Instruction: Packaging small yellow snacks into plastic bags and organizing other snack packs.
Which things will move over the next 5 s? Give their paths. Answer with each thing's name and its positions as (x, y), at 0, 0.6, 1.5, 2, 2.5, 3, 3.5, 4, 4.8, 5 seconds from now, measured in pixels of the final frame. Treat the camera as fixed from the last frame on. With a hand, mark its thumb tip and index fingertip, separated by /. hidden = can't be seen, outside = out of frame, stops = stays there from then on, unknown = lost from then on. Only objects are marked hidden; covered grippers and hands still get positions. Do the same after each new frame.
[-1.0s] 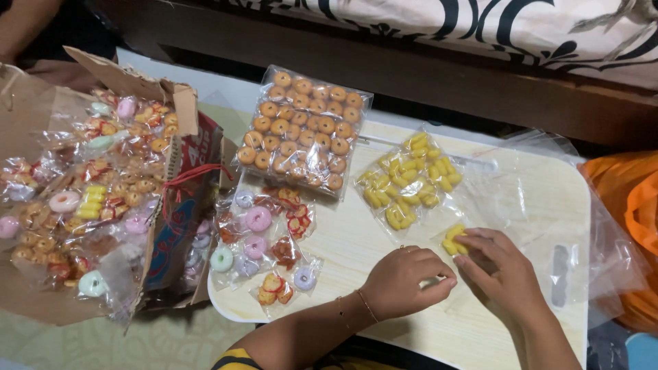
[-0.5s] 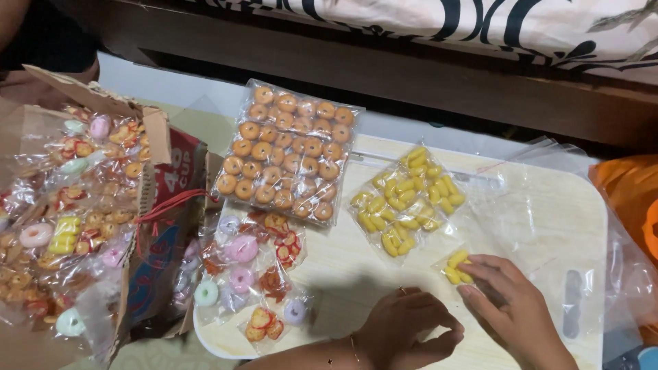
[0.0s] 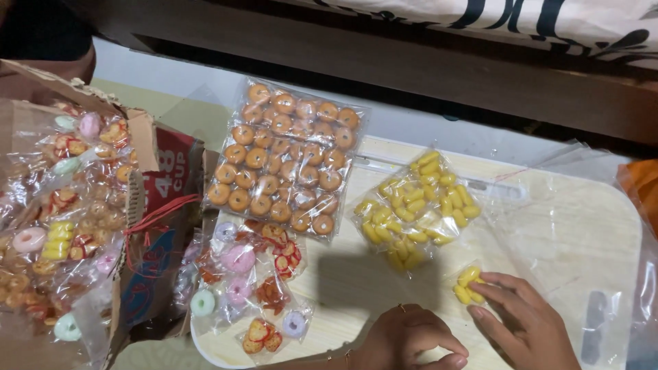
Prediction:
small packet of yellow snacks: (469, 286) (467, 284) (466, 286) (466, 290) (466, 288) (471, 281) (468, 280) (427, 251) (416, 252) (420, 257)
left hand: (464, 358)/(459, 354) (463, 352)/(459, 352) (461, 353)/(460, 349) (459, 345)/(456, 349) (459, 347)/(456, 350) outside/(466, 368) (399, 265)/(401, 229) (412, 281)/(410, 244) (408, 270)/(412, 236) (413, 276)/(421, 241)
right hand: (477, 314)/(472, 285) (476, 314)/(471, 285) (472, 312)/(469, 284) (471, 315)/(469, 287) (472, 313)/(470, 280) (473, 311)/(471, 274) (468, 297)/(483, 252) (444, 268)/(444, 237) (429, 271)/(432, 254) (424, 265)/(427, 248)

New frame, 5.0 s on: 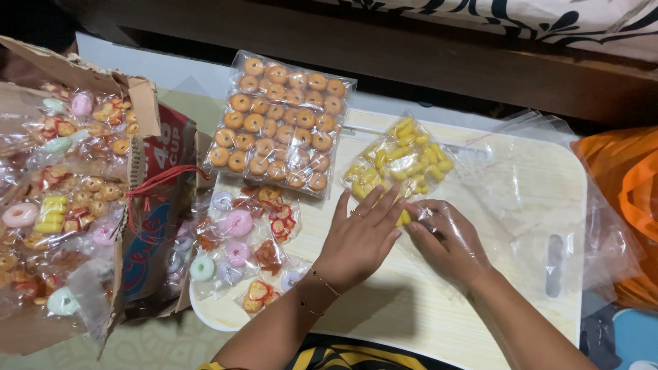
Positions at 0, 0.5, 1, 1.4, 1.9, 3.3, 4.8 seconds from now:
left hand: (397, 230)/(402, 200) (398, 229)/(403, 195) (398, 228)/(399, 194) (399, 231)/(399, 195) (398, 232)/(400, 195) (406, 236)/(401, 194) (433, 230)/(425, 170)
right hand: (406, 220)/(408, 208) (402, 233)/(396, 221) (403, 237)/(395, 219) (408, 220)/(414, 187) (402, 229)/(414, 189) (404, 227)/(411, 193) (417, 243)/(424, 201)

